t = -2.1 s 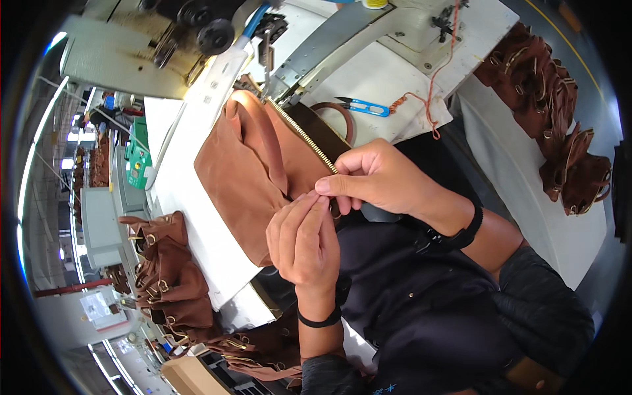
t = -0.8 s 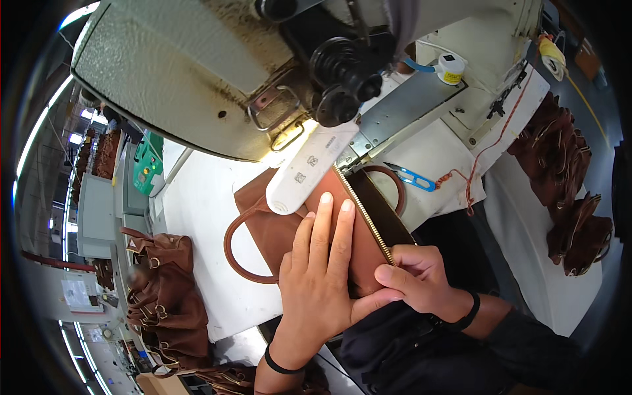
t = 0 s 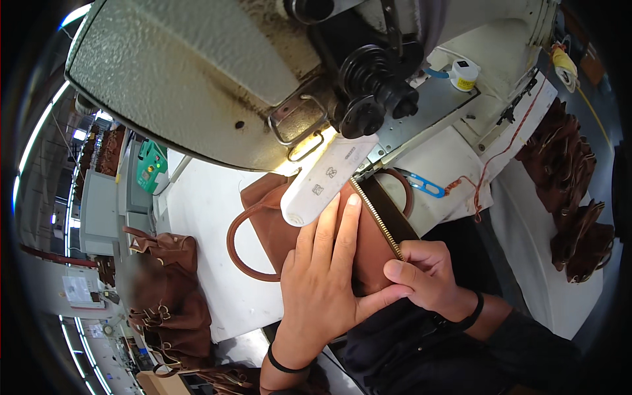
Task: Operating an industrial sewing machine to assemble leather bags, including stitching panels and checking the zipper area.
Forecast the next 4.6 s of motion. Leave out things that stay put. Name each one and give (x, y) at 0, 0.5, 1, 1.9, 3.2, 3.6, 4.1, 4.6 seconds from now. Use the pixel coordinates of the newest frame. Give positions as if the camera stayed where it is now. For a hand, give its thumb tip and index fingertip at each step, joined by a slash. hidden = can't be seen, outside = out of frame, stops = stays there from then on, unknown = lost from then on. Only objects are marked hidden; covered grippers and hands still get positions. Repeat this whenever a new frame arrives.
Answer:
brown leather handbag with zipper: (321, 232) (323, 215) (313, 210) (274, 196) (280, 214) (274, 222) (270, 209) (264, 208)
left hand: (406, 286)/(351, 198) (401, 269)/(346, 185) (386, 257)/(344, 186) (362, 214)/(330, 179) (337, 205)/(338, 194) (337, 206)/(341, 192) (335, 201)/(339, 186) (328, 196)/(331, 182)
right hand: (386, 267)/(399, 285) (381, 243)/(394, 263) (373, 235)/(380, 254) (354, 190)/(363, 214) (366, 165)/(365, 191) (350, 190)/(348, 204) (352, 180)/(350, 201) (356, 177)/(342, 192)

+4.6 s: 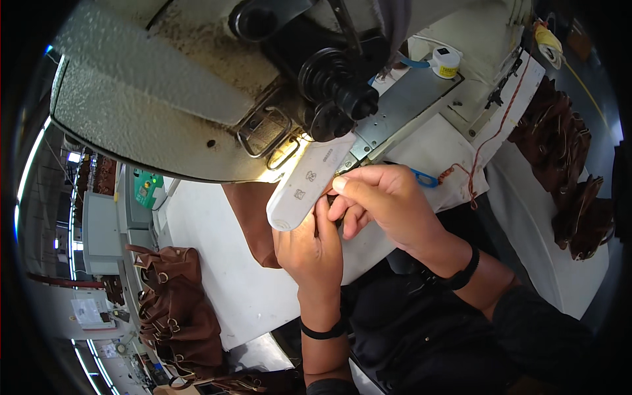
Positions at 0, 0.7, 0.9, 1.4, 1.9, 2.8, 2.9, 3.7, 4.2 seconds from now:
brown leather handbag with zipper: (257, 217) (258, 214) (254, 210) (255, 208) (250, 209) (252, 214) (251, 217) (247, 202) (300, 209)
left hand: (319, 199)/(320, 185) (323, 191)/(321, 180) (319, 190)/(319, 180) (316, 192)/(316, 182) (315, 190)/(315, 183) (309, 186)/(311, 174) (308, 187)/(311, 174) (308, 188)/(307, 176) (282, 168)/(282, 154)
right hand: (343, 178)/(332, 194) (342, 179)/(333, 195) (353, 169)/(343, 181) (337, 156)/(338, 170) (336, 159)/(341, 172) (334, 155)/(340, 171) (334, 155)/(341, 171) (337, 156)/(338, 166) (345, 218)/(342, 195)

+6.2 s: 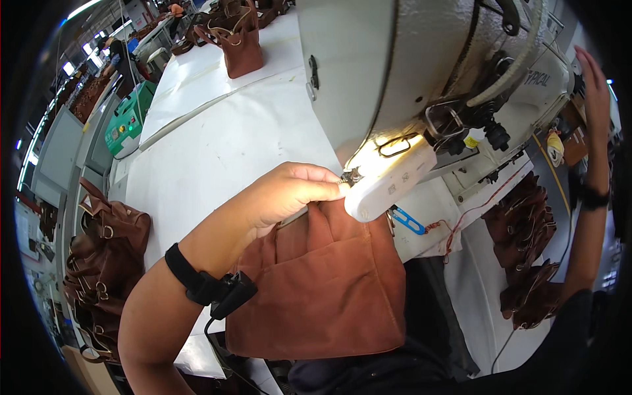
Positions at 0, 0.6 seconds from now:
brown leather handbag with zipper: (321, 281) (337, 288)

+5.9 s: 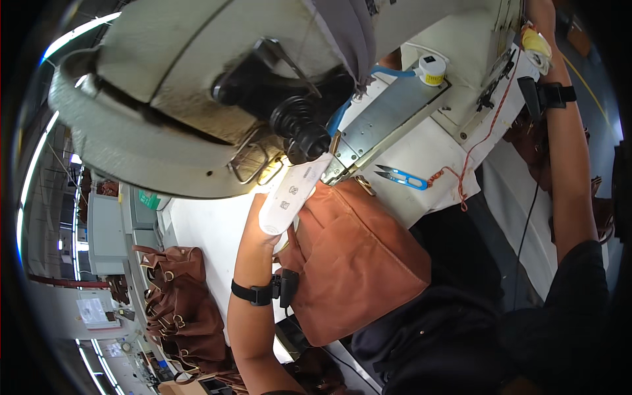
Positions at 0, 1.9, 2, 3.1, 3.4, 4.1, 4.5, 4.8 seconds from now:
left hand: (305, 189)/(303, 172) (316, 194)/(307, 164) (315, 194)/(307, 164) (322, 189)/(316, 168) (327, 190)/(319, 164) (315, 185)/(315, 148) (316, 186)/(313, 164) (318, 190)/(311, 143)

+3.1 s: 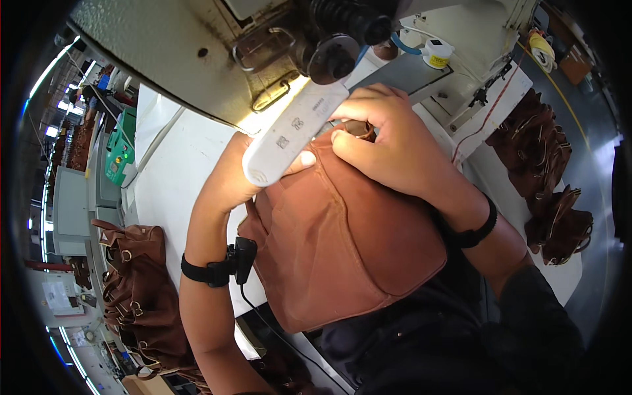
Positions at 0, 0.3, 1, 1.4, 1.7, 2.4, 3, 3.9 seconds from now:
brown leather handbag with zipper: (341, 232) (341, 232) (338, 234) (341, 234) (334, 231) (335, 228) (262, 228) (244, 203)
left hand: (312, 158)/(306, 138) (317, 161)/(308, 134) (303, 155)/(306, 118) (302, 158)/(299, 138) (307, 160)/(303, 111) (300, 157)/(289, 122) (199, 159)/(202, 122) (313, 196)/(304, 163)
right hand: (340, 139)/(331, 122) (336, 147)/(330, 129) (330, 135)/(341, 131) (333, 131)/(337, 131) (325, 127)/(332, 127) (329, 129)/(335, 130) (342, 184)/(334, 179) (323, 129)/(343, 185)

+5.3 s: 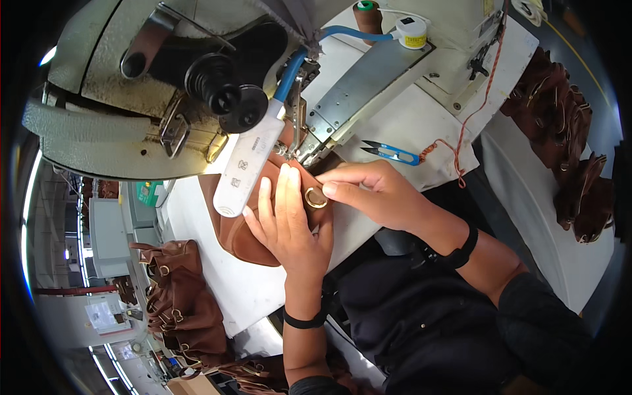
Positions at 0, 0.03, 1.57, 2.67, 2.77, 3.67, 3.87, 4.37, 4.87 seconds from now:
brown leather handbag with zipper: (267, 212) (266, 215) (250, 208) (255, 212) (255, 211) (251, 207) (245, 204) (256, 193) (249, 205)
left hand: (320, 202)/(291, 172) (320, 203)/(291, 173) (329, 193)/(288, 157) (297, 177)/(285, 163) (297, 178)/(285, 165) (279, 168)/(271, 156) (275, 161)/(276, 153) (266, 210)/(262, 196) (313, 209)/(308, 177)
right hand: (328, 193)/(314, 190) (329, 191)/(312, 189) (324, 163)/(320, 171) (325, 190)/(326, 188) (326, 188)/(327, 188) (311, 175)/(314, 174) (304, 168)/(307, 172) (313, 179)/(309, 177) (322, 184)/(312, 179)

